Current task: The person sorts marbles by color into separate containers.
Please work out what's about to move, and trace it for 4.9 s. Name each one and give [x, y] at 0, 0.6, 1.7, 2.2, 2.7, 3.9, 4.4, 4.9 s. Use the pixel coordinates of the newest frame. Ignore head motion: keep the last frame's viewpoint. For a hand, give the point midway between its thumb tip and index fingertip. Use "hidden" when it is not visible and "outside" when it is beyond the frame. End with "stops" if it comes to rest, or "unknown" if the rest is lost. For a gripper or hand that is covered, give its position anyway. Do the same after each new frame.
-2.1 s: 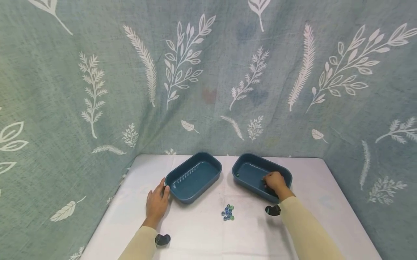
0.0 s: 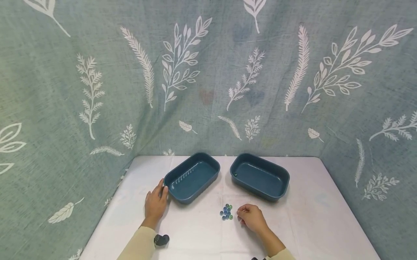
green glass marble: [231, 217] [231, 217] [231, 217] [236, 216] [243, 205] [256, 181] stops
right hand: [230, 212] [225, 214] [224, 216] [228, 212] [235, 201] [248, 176] stops

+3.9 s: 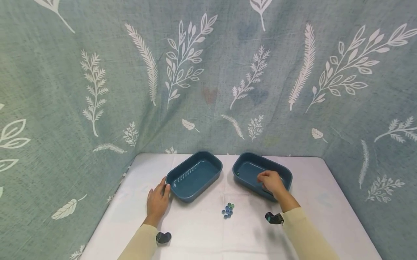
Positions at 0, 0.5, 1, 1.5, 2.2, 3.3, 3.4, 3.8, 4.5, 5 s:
right hand: [250, 176] [250, 177] [249, 178] [251, 179] [251, 178] [252, 178] [251, 180] [242, 191] [232, 201] [227, 202]

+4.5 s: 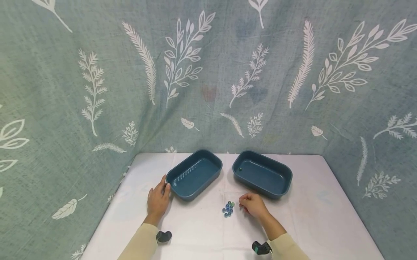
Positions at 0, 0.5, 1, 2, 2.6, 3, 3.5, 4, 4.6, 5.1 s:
green glass marble: [233, 204] [233, 204] [233, 203] [233, 203] [238, 200] [246, 191] [253, 182] [262, 175] hidden hidden
right hand: [232, 200] [227, 201] [225, 202] [226, 201] [231, 196] [238, 187] [246, 177] [254, 171] [256, 172] [255, 174]

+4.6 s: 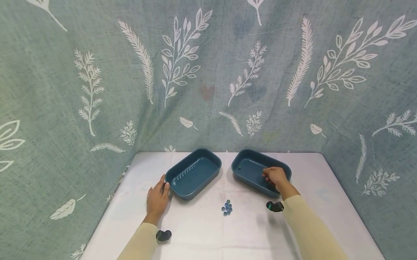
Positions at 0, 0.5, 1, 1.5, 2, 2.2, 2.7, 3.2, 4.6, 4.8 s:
green glass marble: hidden hidden hidden [263, 177] [250, 173] stops
right hand: [255, 170] [254, 172] [255, 175] [255, 176] [254, 173] [253, 171] [250, 171] [240, 180] [225, 196] [224, 196]

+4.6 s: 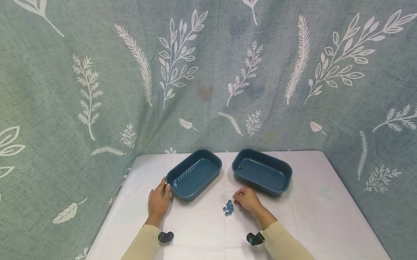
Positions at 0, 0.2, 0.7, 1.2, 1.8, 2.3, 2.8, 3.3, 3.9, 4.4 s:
dark green glass marble: [230, 201] [230, 201] [230, 201] [229, 202] [229, 202] [231, 200] [238, 194] [248, 185] [259, 176] [263, 174]
right hand: [226, 196] [225, 197] [223, 198] [221, 199] [221, 199] [223, 197] [229, 190] [239, 183] [251, 173] [255, 170]

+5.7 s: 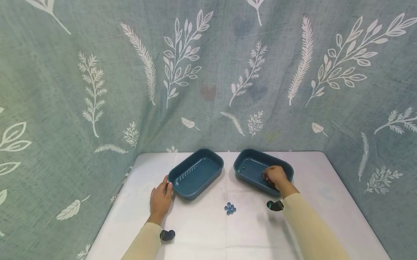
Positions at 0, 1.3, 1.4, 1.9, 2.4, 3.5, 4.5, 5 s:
left hand: [161, 179] [162, 179] [161, 179] [161, 179] [161, 179] [161, 184] [203, 205] [216, 205]
right hand: [256, 172] [284, 180] stops

